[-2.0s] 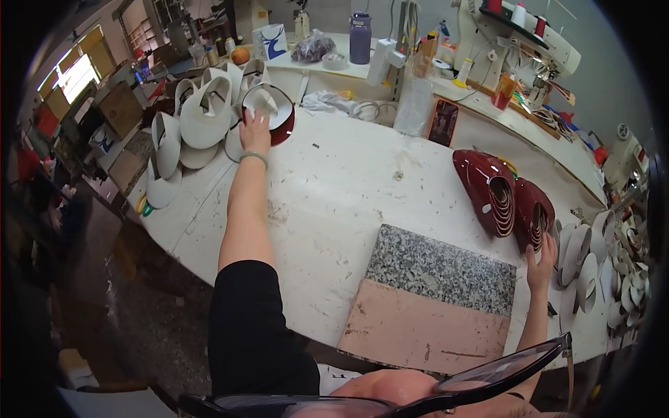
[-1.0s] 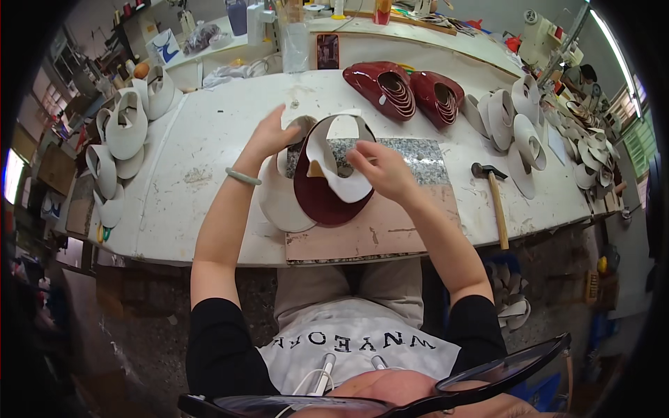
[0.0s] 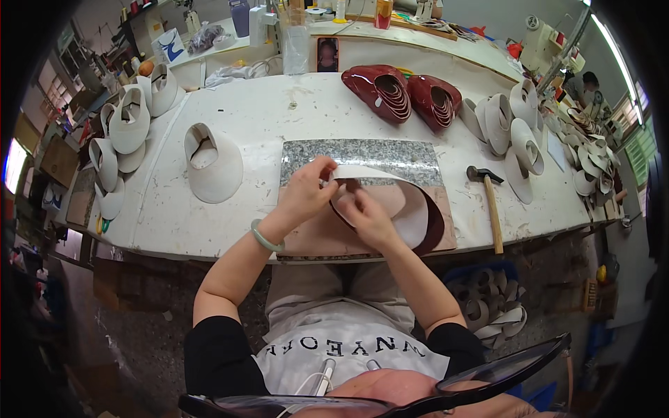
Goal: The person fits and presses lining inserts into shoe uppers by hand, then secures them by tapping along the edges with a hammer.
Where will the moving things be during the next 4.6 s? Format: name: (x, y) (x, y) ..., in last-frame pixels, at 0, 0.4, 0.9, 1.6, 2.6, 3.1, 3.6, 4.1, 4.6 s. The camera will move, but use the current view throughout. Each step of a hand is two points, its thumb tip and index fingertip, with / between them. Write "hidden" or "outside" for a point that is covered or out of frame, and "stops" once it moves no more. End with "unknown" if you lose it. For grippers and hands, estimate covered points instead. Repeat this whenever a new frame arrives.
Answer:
red shoe upper with white and tan lining: (392, 207) (400, 201) (398, 165) (377, 184) (374, 188) (373, 190) (365, 191) (380, 172) (365, 174)
left hand: (338, 180)/(335, 167) (360, 160)/(356, 176) (360, 164)/(371, 162) (357, 204)/(348, 182) (344, 225)/(335, 215) (332, 224)/(324, 217) (359, 206)/(355, 205) (351, 192)/(355, 187) (349, 207)/(345, 206)
right hand: (339, 204)/(343, 196) (377, 177)/(365, 181) (447, 141)/(426, 129) (401, 178)/(391, 173) (371, 222)/(375, 206) (374, 236)/(352, 232) (371, 219)/(374, 210) (404, 212)/(397, 212) (391, 236)/(374, 216)

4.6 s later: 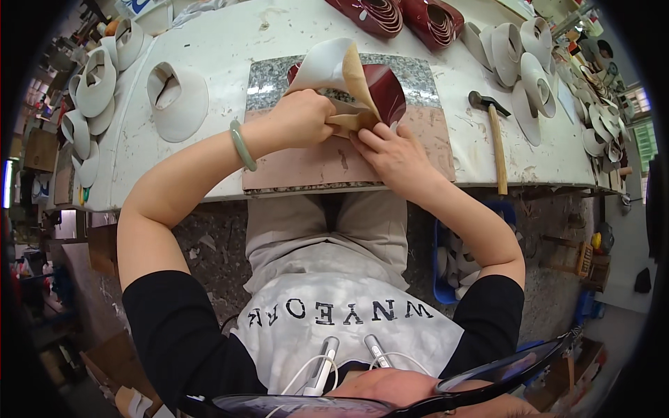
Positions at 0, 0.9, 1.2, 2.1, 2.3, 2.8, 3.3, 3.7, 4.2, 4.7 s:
red shoe upper with white and tan lining: (345, 89) (320, 82) (316, 93) (303, 88) (298, 93) (285, 102) (272, 105) (327, 79) (360, 86) (356, 99)
left hand: (327, 128)/(323, 127) (309, 131)/(301, 121) (300, 126)/(287, 122) (294, 130)/(284, 122) (281, 128)/(275, 122) (267, 134)/(257, 128) (257, 138)/(254, 135) (307, 123)/(309, 123) (341, 142)/(335, 136) (331, 173)/(338, 160)
right hand: (377, 161)/(357, 137) (347, 156)/(326, 133) (345, 152)/(327, 134) (333, 148)/(312, 138) (330, 146)/(312, 138) (322, 153)/(298, 137) (300, 146)/(293, 144) (342, 144)/(337, 135) (388, 131)/(371, 115) (420, 115)/(422, 112)

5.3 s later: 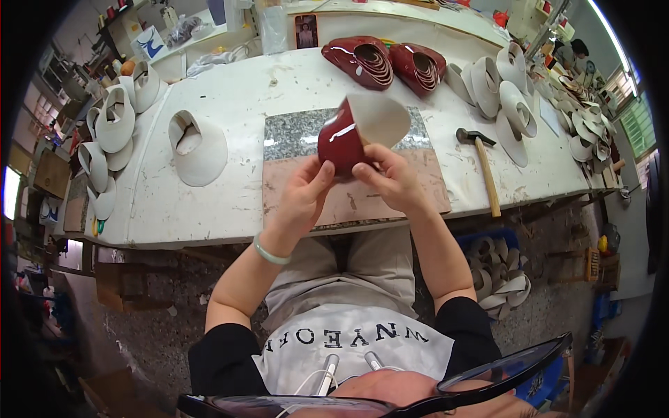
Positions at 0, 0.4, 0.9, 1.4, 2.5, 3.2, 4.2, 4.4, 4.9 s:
red shoe upper with white and tan lining: (359, 131) (341, 142) (347, 165) (337, 171) (357, 144) (344, 176) (356, 170) (355, 160) (355, 162)
left hand: (327, 163)/(343, 153) (297, 165)/(319, 160) (282, 164)/(290, 152) (294, 239)/(295, 218) (306, 192)/(307, 189) (306, 203)/(311, 189) (315, 209)/(320, 201) (323, 213)/(323, 208) (338, 174)/(332, 167)
right hand: (354, 171)/(351, 164) (335, 181)/(335, 169) (331, 208)/(317, 200) (319, 216)/(319, 212) (339, 191)/(340, 181) (326, 192)/(317, 182) (344, 222)/(337, 208) (359, 213)/(355, 198) (365, 188)/(370, 174)

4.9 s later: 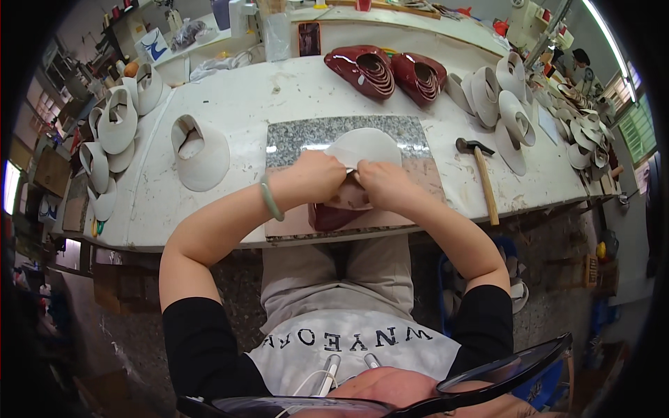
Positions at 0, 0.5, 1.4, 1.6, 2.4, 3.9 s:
red shoe upper with white and tan lining: (355, 172) (364, 174) (373, 187) (371, 187) (370, 187) (364, 194)
left hand: (338, 184)/(333, 177) (329, 176)/(322, 177) (374, 170)/(374, 164) (373, 171)/(365, 164) (375, 172)/(363, 159) (358, 176)/(343, 162)
right hand: (366, 198)/(370, 184) (398, 179)/(400, 174) (377, 198)/(388, 182) (383, 186)/(396, 186) (392, 202)/(388, 174) (386, 202)/(374, 184)

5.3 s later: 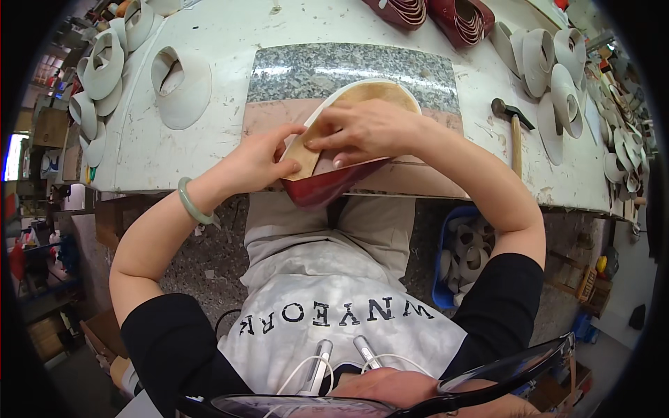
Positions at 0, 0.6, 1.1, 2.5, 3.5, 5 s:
red shoe upper with white and tan lining: (340, 146) (350, 144) (386, 125) (388, 139) (221, 154) outside
hammer with wooden handle: (515, 138) (515, 138) (516, 116) (362, 163) (229, 171) (515, 153)
left hand: (296, 166)/(300, 137) (299, 154)/(297, 126) (374, 86)/(376, 77) (334, 115)/(341, 101) (251, 188)/(245, 180) (207, 66)/(187, 55)
right hand: (336, 163)/(309, 149) (413, 87)/(410, 58) (490, 124)/(508, 100) (384, 172)/(380, 137) (302, 177)/(279, 144) (479, 24)/(487, 22)

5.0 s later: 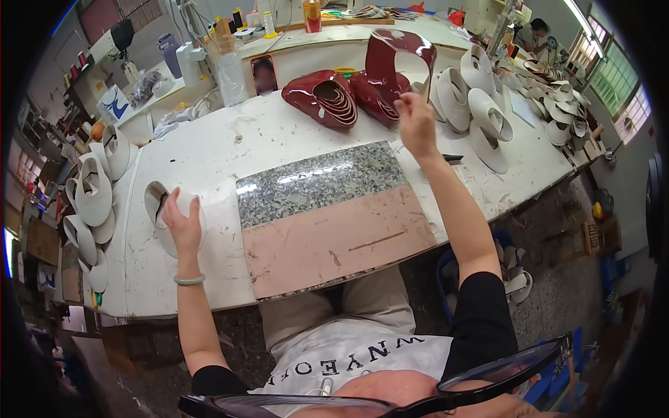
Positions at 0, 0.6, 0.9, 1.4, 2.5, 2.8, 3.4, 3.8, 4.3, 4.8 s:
red shoe upper with white and tan lining: (397, 71) (380, 95) stops
red shoe upper with white and tan lining: (170, 214) (213, 178) (284, 151) (340, 236) (339, 192) (337, 237) (335, 214) (332, 214) (332, 211) (325, 201)
left hand: (195, 200)/(175, 191) (234, 200)/(230, 196) (242, 181)/(241, 172) (289, 221)/(284, 207) (320, 198)/(335, 187) (344, 230)/(327, 203) (308, 250)/(310, 246) (316, 249)/(304, 244) (313, 245)/(296, 237) (306, 253)/(301, 247)
right hand: (396, 103)/(401, 97) (317, 128)/(322, 132) (309, 175)/(301, 150) (295, 221)/(286, 225) (346, 164)/(324, 165) (350, 216)/(350, 210) (349, 242)/(346, 234) (335, 245)/(348, 234) (348, 244)/(329, 249) (329, 258)/(318, 251)

